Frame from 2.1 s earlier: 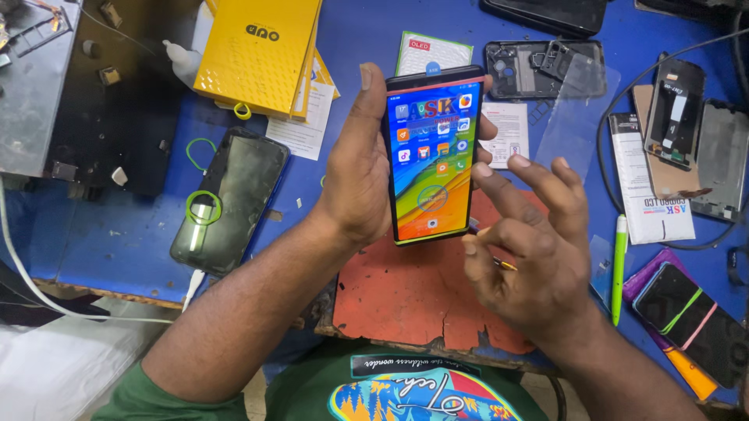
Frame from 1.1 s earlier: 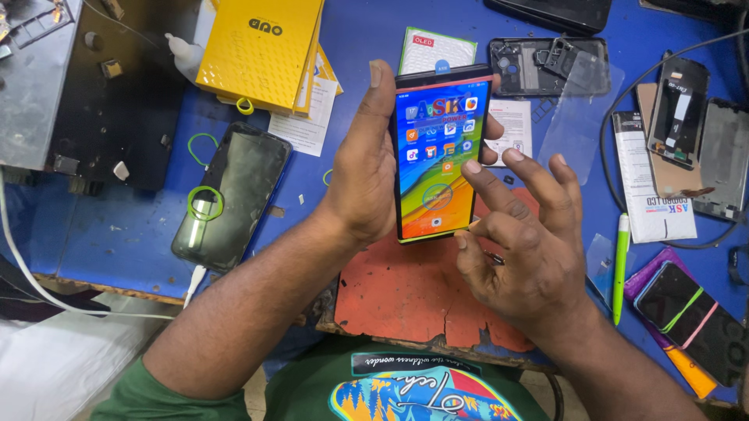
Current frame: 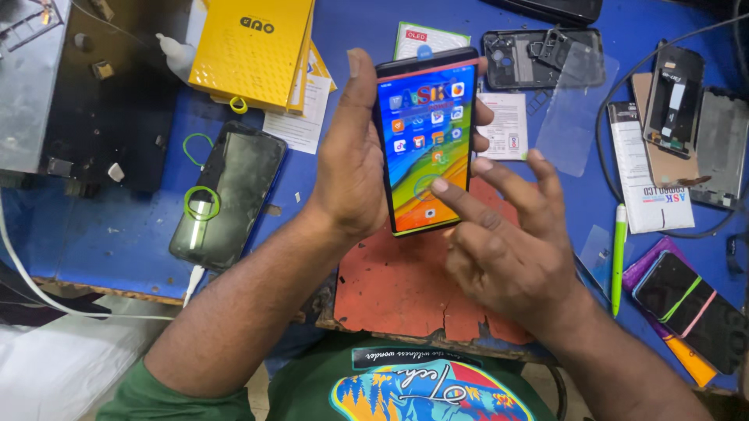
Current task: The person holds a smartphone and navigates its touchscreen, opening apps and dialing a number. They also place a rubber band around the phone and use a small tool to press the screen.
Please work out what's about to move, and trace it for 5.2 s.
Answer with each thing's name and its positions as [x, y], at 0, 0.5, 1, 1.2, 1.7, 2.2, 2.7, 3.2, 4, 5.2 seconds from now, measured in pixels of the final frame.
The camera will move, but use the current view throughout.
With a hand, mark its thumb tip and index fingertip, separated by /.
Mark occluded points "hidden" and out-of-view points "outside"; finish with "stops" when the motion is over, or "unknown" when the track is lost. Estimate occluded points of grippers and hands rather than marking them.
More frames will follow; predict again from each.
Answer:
smartphone with rubber bands and lit screen: [427, 144] [445, 164] [454, 173] [455, 175] [457, 178] [464, 184] [459, 166] [430, 136] [437, 149] [447, 163]
left hand: [345, 54]/[467, 76] [375, 78]/[484, 97] [401, 102]/[476, 108] [402, 102]/[473, 104] [404, 106]/[474, 104] [421, 114]/[485, 117] [399, 85]/[494, 107] [347, 54]/[465, 69] [361, 55]/[479, 81] [395, 78]/[489, 94]
right hand: [457, 223]/[473, 227] [468, 206]/[485, 209] [489, 189]/[508, 191] [489, 189]/[508, 195] [492, 185]/[510, 193] [466, 193]/[482, 199] [450, 220]/[455, 232] [420, 253]/[433, 261] [429, 240]/[458, 250] [411, 254]/[445, 231]

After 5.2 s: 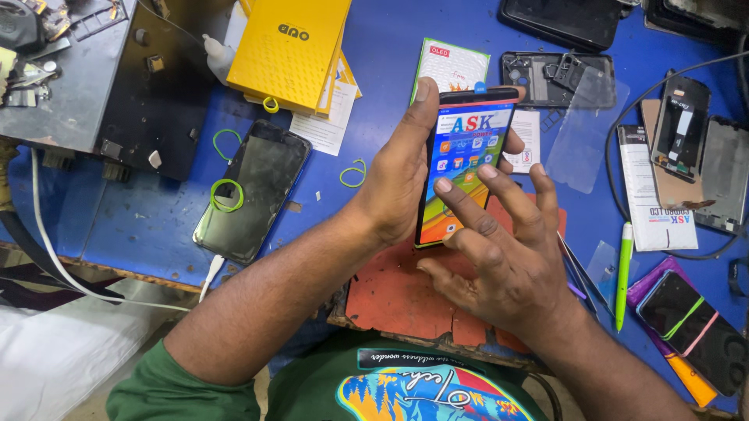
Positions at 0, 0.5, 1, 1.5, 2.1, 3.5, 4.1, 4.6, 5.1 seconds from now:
smartphone with rubber bands and lit screen: [461, 167] [469, 175] [467, 169] [454, 161] [450, 137] [458, 160] [464, 184] [476, 190] [470, 175]
left hand: [417, 83]/[505, 104] [430, 93]/[511, 110] [421, 86]/[504, 113] [399, 77]/[497, 99] [380, 48]/[488, 66] [400, 71]/[499, 103] [417, 103]/[505, 128] [436, 108]/[509, 134] [423, 91]/[510, 126]
right hand: [420, 254]/[456, 232] [434, 232]/[475, 214] [441, 228]/[480, 213] [410, 258]/[448, 244] [415, 265]/[445, 258] [475, 217]/[513, 211] [479, 206]/[527, 202] [447, 221]/[486, 210] [427, 243]/[458, 237]

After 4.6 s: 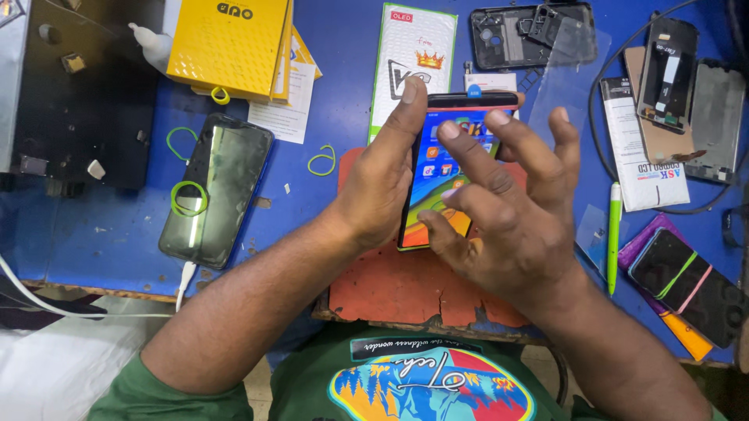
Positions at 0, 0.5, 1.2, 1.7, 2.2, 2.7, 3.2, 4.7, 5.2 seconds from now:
smartphone with rubber bands and lit screen: [453, 171] [445, 156] [435, 145] [456, 172] [457, 170] [449, 161] [444, 161] [423, 139] [450, 166]
left hand: [402, 82]/[486, 105] [383, 63]/[486, 96] [363, 47]/[479, 76] [410, 85]/[481, 90] [411, 84]/[490, 108] [391, 71]/[477, 95] [386, 72]/[483, 101] [332, 37]/[464, 65] [389, 80]/[482, 99]
right hand: [425, 206]/[464, 194] [406, 231]/[437, 225] [398, 239]/[433, 234] [426, 216]/[463, 207] [429, 218]/[462, 210] [430, 222]/[463, 215] [440, 210]/[480, 201] [451, 213]/[487, 216] [460, 188]/[500, 178]

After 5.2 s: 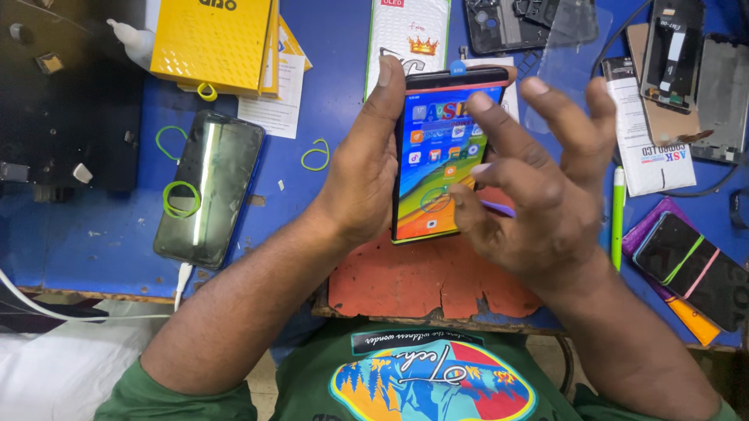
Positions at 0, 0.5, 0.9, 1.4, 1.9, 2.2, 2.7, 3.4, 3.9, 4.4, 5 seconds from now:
smartphone with rubber bands and lit screen: [444, 156] [425, 135] [414, 130] [418, 126] [436, 92] [431, 91] [419, 84] [449, 108] [439, 102] [439, 100] [436, 94]
left hand: [377, 67]/[475, 83] [341, 31]/[466, 58] [319, 29]/[447, 52] [323, 22]/[454, 42] [351, 33]/[481, 53] [345, 32]/[475, 53] [330, 27]/[458, 47] [374, 55]/[462, 47] [361, 49]/[476, 61] [359, 53]/[466, 38] [352, 38]/[463, 37]
right hand: [455, 177]/[495, 166] [495, 175]/[520, 180] [441, 203]/[434, 176] [429, 228]/[458, 169] [439, 194]/[486, 132] [461, 184]/[488, 143] [482, 188]/[455, 171] [426, 198]/[418, 154] [463, 185]/[467, 137] [439, 198]/[439, 153] [441, 203]/[434, 161]

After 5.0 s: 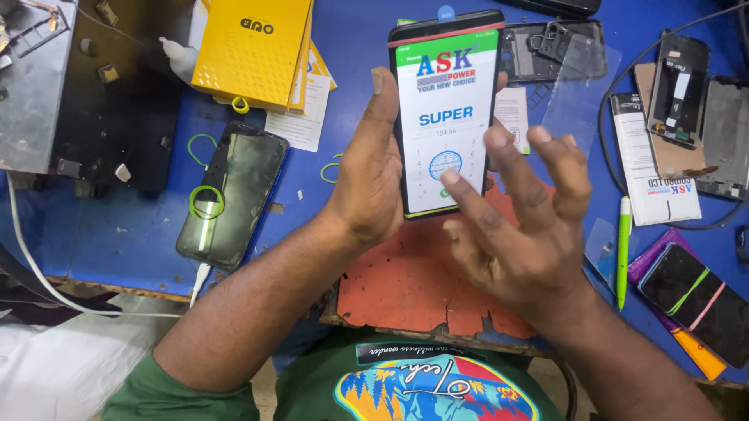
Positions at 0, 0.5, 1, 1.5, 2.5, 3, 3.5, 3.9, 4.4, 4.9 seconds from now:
smartphone with rubber bands and lit screen: [445, 118] [444, 117] [438, 115] [445, 125] [447, 131] [455, 130] stops
left hand: [371, 69]/[470, 69] [367, 70]/[471, 72] [358, 70]/[473, 82] [373, 79]/[470, 78] [382, 84]/[475, 74] [389, 89]/[479, 85] [381, 78]/[483, 85] [382, 80]/[477, 82] [385, 85]/[473, 82] [386, 82]/[483, 85]
right hand: [449, 219]/[442, 179] [438, 229]/[432, 196] [475, 207]/[472, 180] [491, 198]/[507, 148] [468, 198]/[479, 144] [438, 220]/[444, 168] [460, 203]/[473, 152] [431, 226]/[436, 177] [476, 186]/[489, 140] [467, 203]/[475, 157]

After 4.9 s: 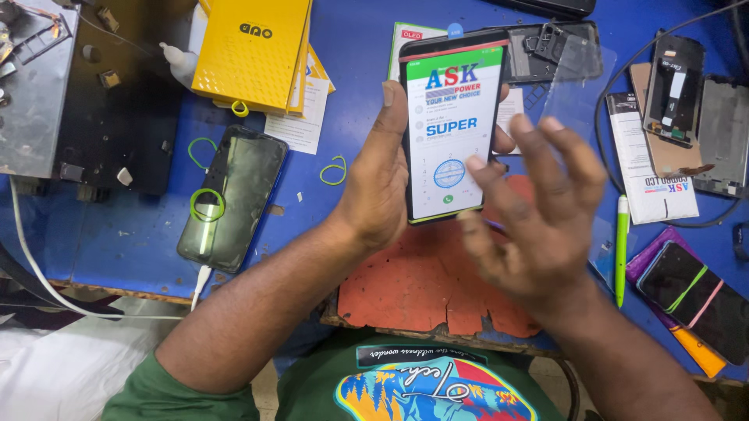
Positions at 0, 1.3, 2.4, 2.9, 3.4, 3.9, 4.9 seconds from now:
smartphone with rubber bands and lit screen: [451, 130] [454, 127] [450, 118] [443, 115] [443, 116] [437, 113] [433, 114]
left hand: [382, 84]/[479, 86] [385, 80]/[480, 81] [377, 76]/[471, 74] [367, 69]/[476, 81] [366, 65]/[478, 83] [360, 67]/[474, 79] [353, 68]/[470, 83]
right hand: [464, 204]/[472, 159] [431, 224]/[425, 181] [441, 221]/[436, 182] [474, 203]/[469, 169] [465, 216]/[459, 185] [473, 204]/[459, 181] [503, 196]/[484, 178]

